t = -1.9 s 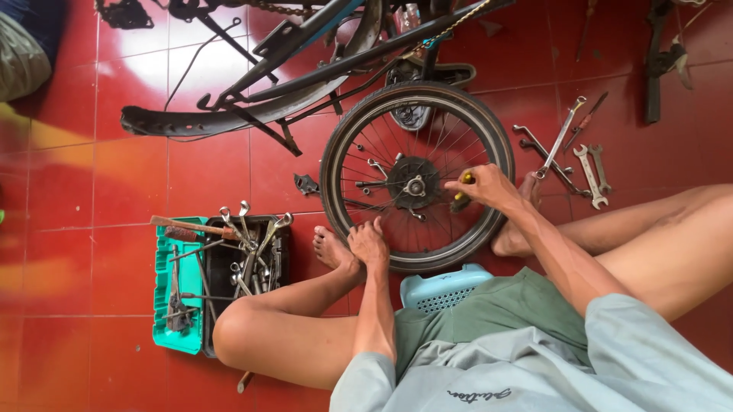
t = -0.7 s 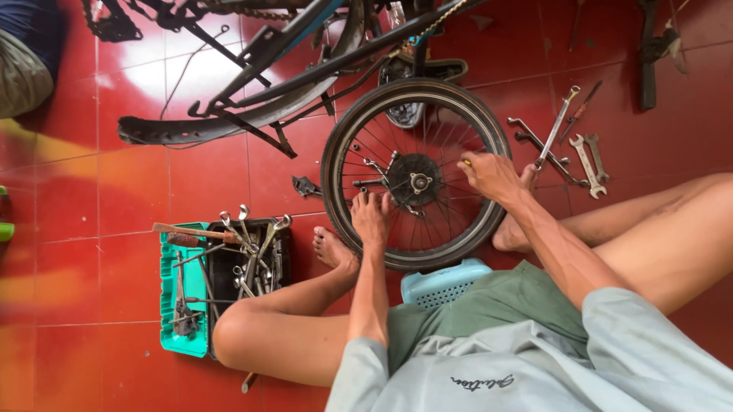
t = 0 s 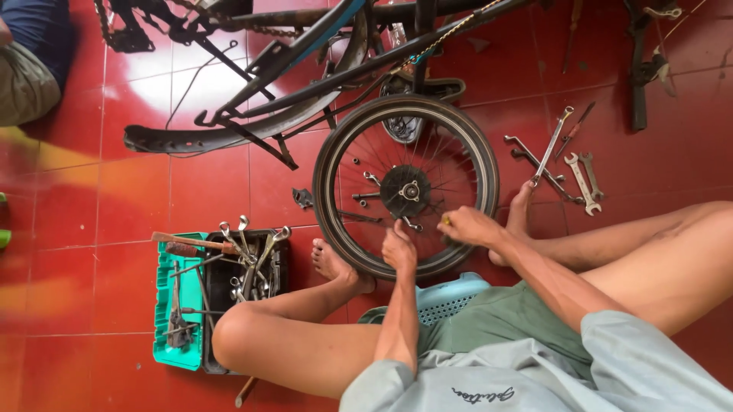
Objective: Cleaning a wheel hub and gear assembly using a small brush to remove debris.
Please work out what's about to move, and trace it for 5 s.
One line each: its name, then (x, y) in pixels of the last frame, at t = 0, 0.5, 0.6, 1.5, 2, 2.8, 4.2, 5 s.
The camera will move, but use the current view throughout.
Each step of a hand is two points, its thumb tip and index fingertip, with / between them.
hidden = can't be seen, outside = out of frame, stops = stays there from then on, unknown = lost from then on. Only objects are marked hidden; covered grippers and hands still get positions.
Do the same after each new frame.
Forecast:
yellow-handled paint brush: (446, 224) (460, 210) (446, 228) (433, 165) (413, 173) (406, 182) (421, 173) (434, 172)
left hand: (400, 220)/(398, 236) (412, 221)/(410, 238) (413, 218)/(410, 232) (421, 203)/(409, 187) (420, 203)/(411, 199) (382, 203)/(391, 196) (389, 203)/(401, 195) (419, 203)/(417, 190)
right hand: (439, 228)/(447, 230) (458, 224)/(467, 225) (435, 239)/(447, 242) (437, 159)/(433, 155) (409, 170)/(407, 172) (394, 185)/(396, 188) (415, 163)/(422, 174) (422, 165)/(431, 168)

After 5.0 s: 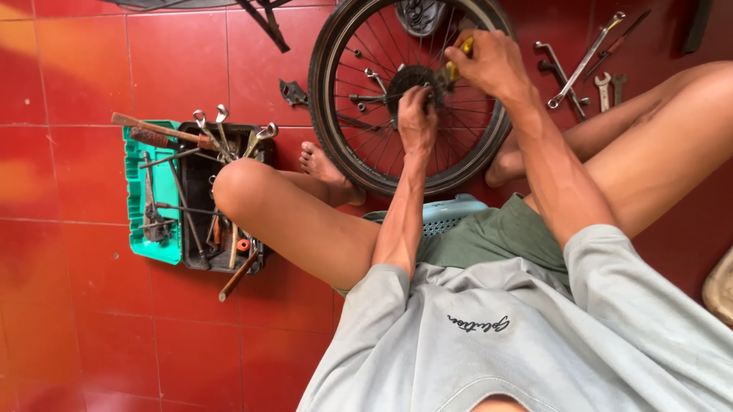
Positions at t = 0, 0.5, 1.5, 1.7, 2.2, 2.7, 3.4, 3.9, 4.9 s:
yellow-handled paint brush: (457, 61) (461, 63) (442, 59) (428, 64) (417, 72) (378, 114) (388, 117) (385, 112) (412, 63)
left hand: (428, 104)/(428, 87) (431, 105)/(423, 106) (437, 94)/(423, 97) (430, 99)/(428, 83) (391, 107)/(391, 113) (361, 133)/(383, 127) (363, 132)/(380, 120) (370, 126)/(388, 111) (377, 101)/(383, 102)
right hand: (445, 49)/(454, 56) (449, 38)/(465, 60) (429, 53)/(435, 58) (422, 67)/(428, 61) (408, 79)/(417, 76) (372, 122)/(373, 115) (386, 125)/(390, 121) (381, 113)/(384, 107) (408, 80)/(415, 75)

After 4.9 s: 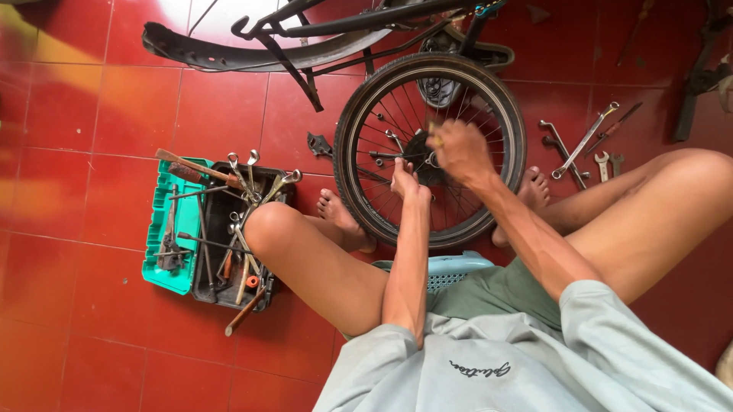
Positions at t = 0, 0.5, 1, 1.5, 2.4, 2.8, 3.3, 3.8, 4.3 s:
yellow-handled paint brush: (433, 129) (429, 134) (422, 147) (424, 138) outside outside outside outside outside
left hand: (397, 158)/(402, 159) (402, 164)/(405, 164) (403, 163)/(406, 162) (385, 164)/(380, 162) outside outside outside outside outside
right hand: (429, 144)/(435, 140) (420, 139)/(424, 135) (416, 154)/(420, 150) (425, 141)/(425, 136) outside outside outside outside outside

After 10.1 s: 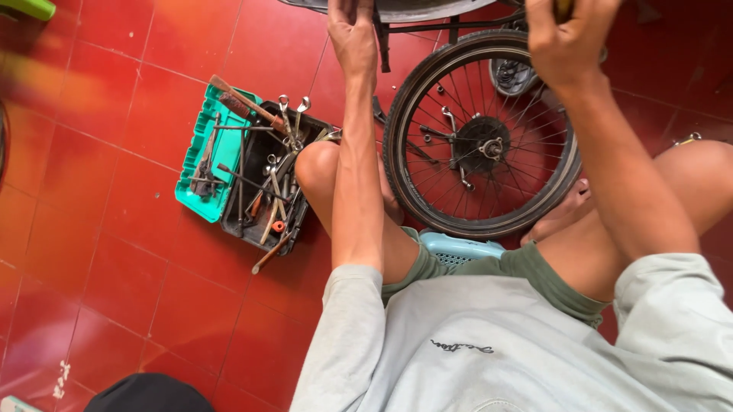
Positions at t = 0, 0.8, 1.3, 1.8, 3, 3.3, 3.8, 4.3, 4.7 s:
yellow-handled paint brush: (564, 9) (549, 1) (486, 8) (402, 17) (404, 61) (407, 87) (397, 74) (411, 62) (406, 45)

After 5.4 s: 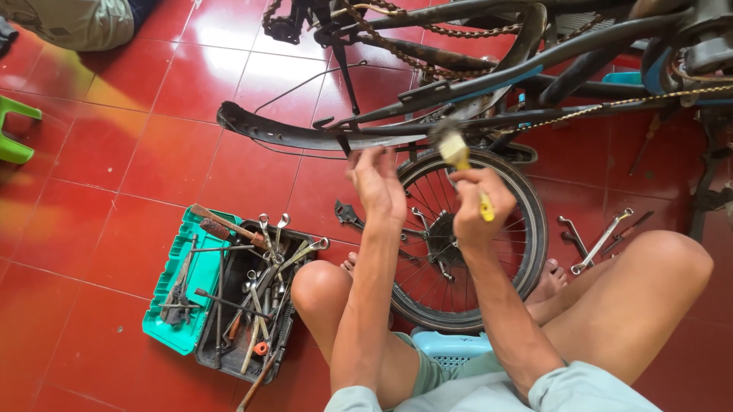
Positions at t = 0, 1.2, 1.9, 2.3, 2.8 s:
yellow-handled paint brush: (463, 166) (517, 17) (541, 93) (526, 124) (546, 99)
left hand: (381, 147)/(357, 146) (471, 141)/(476, 138) (425, 105)/(435, 78) (441, 106)/(449, 79) (444, 105)/(441, 87)
right hand: (458, 183)/(446, 181) (525, 2)/outside (554, 101)/(561, 94) (536, 135)/(535, 126) (544, 97)/(544, 95)

